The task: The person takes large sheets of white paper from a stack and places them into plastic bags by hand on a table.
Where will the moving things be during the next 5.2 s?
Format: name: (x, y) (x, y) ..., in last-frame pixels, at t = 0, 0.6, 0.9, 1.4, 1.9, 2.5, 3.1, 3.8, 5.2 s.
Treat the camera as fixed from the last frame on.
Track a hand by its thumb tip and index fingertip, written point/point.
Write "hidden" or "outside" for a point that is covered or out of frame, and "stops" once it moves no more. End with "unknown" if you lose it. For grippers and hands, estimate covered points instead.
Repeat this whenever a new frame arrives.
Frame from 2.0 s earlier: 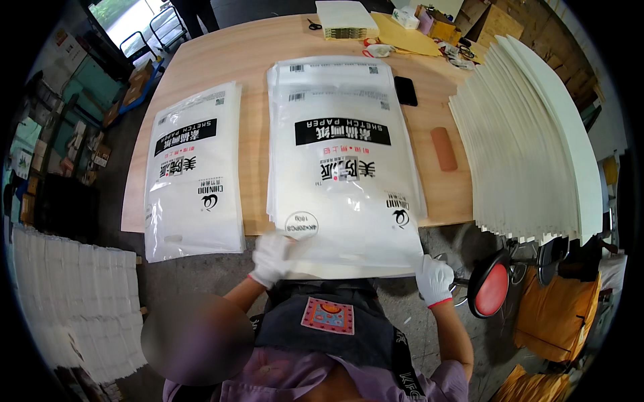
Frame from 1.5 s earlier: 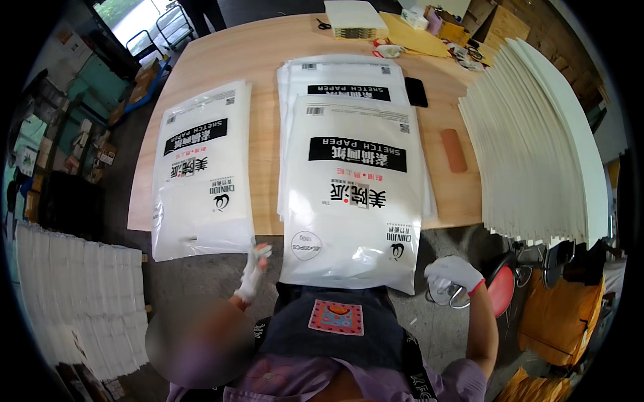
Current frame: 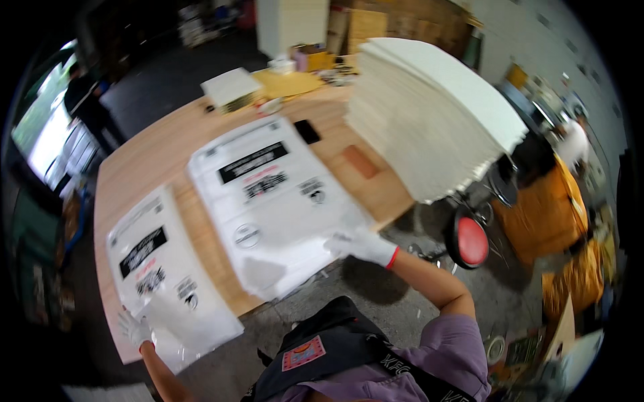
printed plastic sketch paper bag: (274, 196) (274, 196) (274, 196) (274, 196) (274, 196) (274, 196) (250, 204) (280, 157) (303, 243)
batch of large white paper sheets: (453, 78) (459, 85) (454, 78) (382, 157) (311, 225) (348, 218) (334, 213) (357, 237) hidden
left hand: (148, 318)/(126, 305) (339, 181)/(339, 149) (434, 97)/(442, 111) (312, 145)/(314, 143) (273, 246)/(277, 239) (321, 242)/(308, 228) (266, 188)/(268, 183) (343, 221)/(343, 218) (290, 356)/(280, 351)
right hand: (330, 248)/(326, 239) (497, 145)/(499, 137) (492, 125)/(492, 124) (484, 161)/(483, 138) (348, 226)/(343, 220) (359, 207)/(359, 209) (379, 247)/(386, 241) (361, 213)/(361, 218) (405, 307)/(409, 306)

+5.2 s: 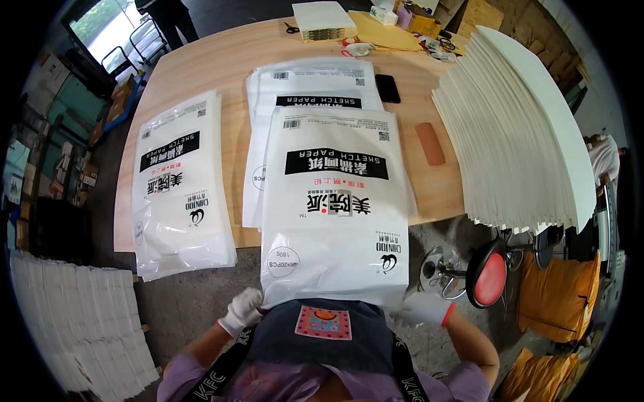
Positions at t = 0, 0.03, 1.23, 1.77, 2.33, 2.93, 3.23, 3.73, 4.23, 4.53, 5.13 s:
printed plastic sketch paper bag: (335, 201) (334, 200) (176, 182) (187, 179) (173, 182) stops
printed plastic sketch paper bag: (314, 90) (314, 90) (314, 90) (314, 90) (314, 90) (314, 90) (314, 90) (314, 90) (307, 145) (293, 148) (316, 139)
batch of large white paper sheets: (548, 109) (548, 109) (548, 109) (548, 109) (557, 114) (435, 153) (354, 190) (380, 194) (398, 182) (374, 190) (414, 224)
left hand: (268, 306)/(262, 296) (262, 295)/(259, 286) (156, 232)/(147, 220) (152, 191)/(144, 177) (503, 127)/(499, 139) (379, 100)/(385, 99) (300, 188)/(302, 189) (383, 251)/(371, 205) (325, 208)/(321, 200) (322, 185)/(326, 181) (346, 112)/(355, 102)
right hand: (399, 315)/(404, 315) (402, 307)/(406, 309) (218, 216)/(221, 218) (530, 208)/(538, 197) (589, 210)/(589, 204) (542, 225)/(555, 198) (429, 198)/(427, 184) (389, 188)/(390, 185) (407, 200)/(418, 203) (396, 236)/(407, 233) (430, 253)/(437, 252)

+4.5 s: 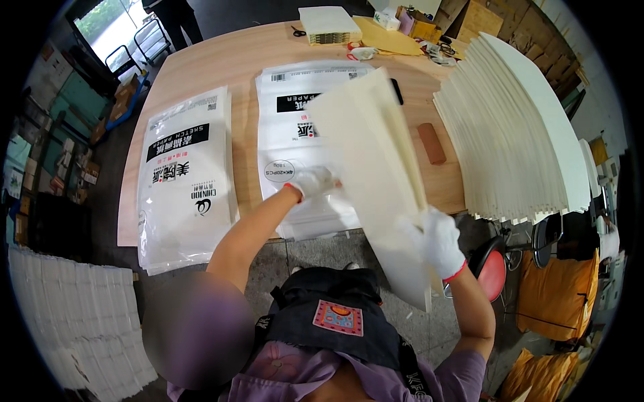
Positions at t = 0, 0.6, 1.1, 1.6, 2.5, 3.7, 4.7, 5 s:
printed plastic sketch paper bag: (302, 146) (325, 137) (346, 127) (336, 133) (343, 200) (343, 181) (164, 149) (187, 174)
batch of large white paper sheets: (380, 186) (418, 219) (391, 231) (366, 219) hidden hidden hidden hidden
left hand: (330, 181)/(334, 177) (355, 111)/(363, 101) (412, 162)/(421, 154) (378, 174)/(384, 170) (288, 299)/(283, 296) (268, 246)/(269, 242) (106, 238)/(108, 232) (147, 244)/(145, 242)
right hand: (404, 224)/(413, 222) (436, 241)/(442, 241) (397, 197)/(399, 193) (357, 199)/(367, 180) (406, 296)/(411, 292) (395, 261)/(391, 264) (235, 198)/(232, 202) (226, 199)/(227, 203)

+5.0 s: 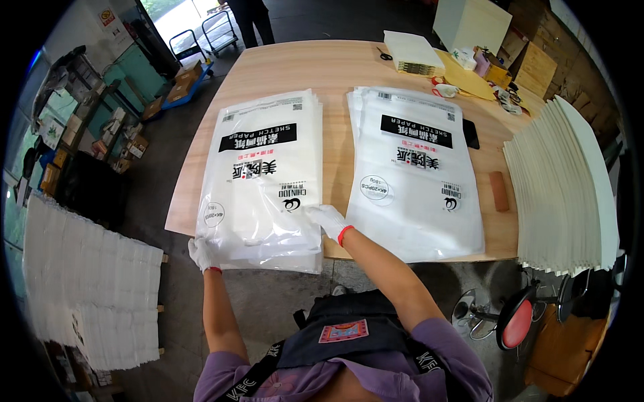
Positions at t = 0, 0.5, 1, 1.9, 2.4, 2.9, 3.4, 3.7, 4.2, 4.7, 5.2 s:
printed plastic sketch paper bag: (264, 176) (277, 174) stops
printed plastic sketch paper bag: (415, 168) (415, 168) (431, 174) (457, 180) (472, 201) (494, 223) (494, 223) (494, 223) (494, 223) (439, 181) (433, 179)
batch of large white paper sheets: (596, 171) (596, 171) (596, 171) (596, 171) (595, 180) (593, 172) (541, 196) (473, 213) (447, 227) (472, 230) (479, 253)
left hand: (200, 238)/(198, 235) (296, 230)/(287, 217) (414, 219)/(408, 215) (451, 185)/(455, 177) (488, 212)/(496, 209) (588, 210)/(577, 224) (536, 172)/(534, 172) (426, 203)/(427, 202) (450, 264)/(443, 232) (428, 235)/(424, 225) (420, 223)/(418, 221)
right hand: (305, 211)/(303, 214) (353, 291)/(343, 287) (422, 273)/(412, 270) (434, 238)/(430, 230) (601, 269)/(604, 260) (606, 250)/(607, 248) (600, 265)/(609, 250) (535, 257)/(537, 238) (473, 237)/(468, 229) (487, 276)/(488, 271) (490, 302)/(492, 297)

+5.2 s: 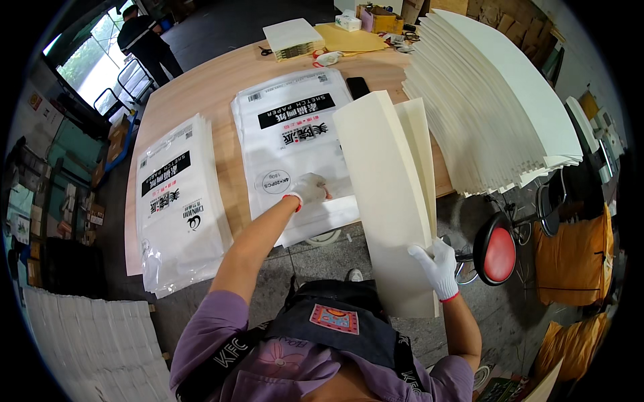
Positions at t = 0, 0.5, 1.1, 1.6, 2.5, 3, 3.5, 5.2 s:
printed plastic sketch paper bag: (297, 149) (303, 137) (314, 137) (302, 166) (314, 201) (181, 201) (184, 200) (175, 202)
batch of large white paper sheets: (392, 201) (369, 205) (396, 249) (368, 266) hidden hidden hidden hidden
batch of large white paper sheets: (523, 80) (523, 80) (523, 80) (523, 80) (523, 80) (523, 80) (523, 80) (505, 64)
left hand: (325, 194)/(326, 192) (297, 111)/(296, 113) (407, 195)/(400, 181) (339, 249)/(337, 240) (275, 262)/(273, 253) (161, 258)/(150, 242) (162, 254)/(155, 245) (478, 135)/(480, 129)
right hand: (413, 249)/(418, 243) (396, 242)/(405, 239) (362, 198)/(368, 184) (397, 226)/(399, 211) (394, 247)/(393, 244) (288, 237)/(284, 239) (233, 214)/(237, 214) (559, 136)/(557, 126)

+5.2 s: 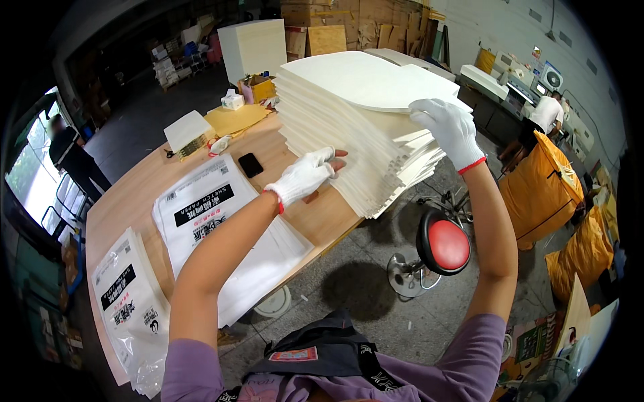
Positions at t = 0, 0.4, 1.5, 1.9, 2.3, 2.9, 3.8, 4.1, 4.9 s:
printed plastic sketch paper bag: (241, 246) (241, 246) (241, 246) (241, 246) (213, 240) (211, 231) (221, 247) (231, 261) (249, 273)
batch of large white paper sheets: (362, 80) (367, 117) (275, 267) (280, 264) (277, 245) (255, 284) (261, 304) (280, 335) hidden
left hand: (334, 166)/(341, 159) (297, 113)/(314, 121) (276, 307)/(261, 274) (306, 313)/(289, 284) (239, 280)/(240, 277) (225, 241)/(229, 234) (265, 291)/(265, 286) (246, 345)/(235, 334) (216, 346)/(221, 341)
right hand: (419, 117)/(416, 109) (328, 180)/(327, 174) (299, 254)/(296, 250) (291, 262)/(311, 264) (292, 248)/(313, 251) (298, 297)/(311, 289) (281, 300)/(276, 287) (326, 288)/(327, 281) (341, 305)/(349, 309)

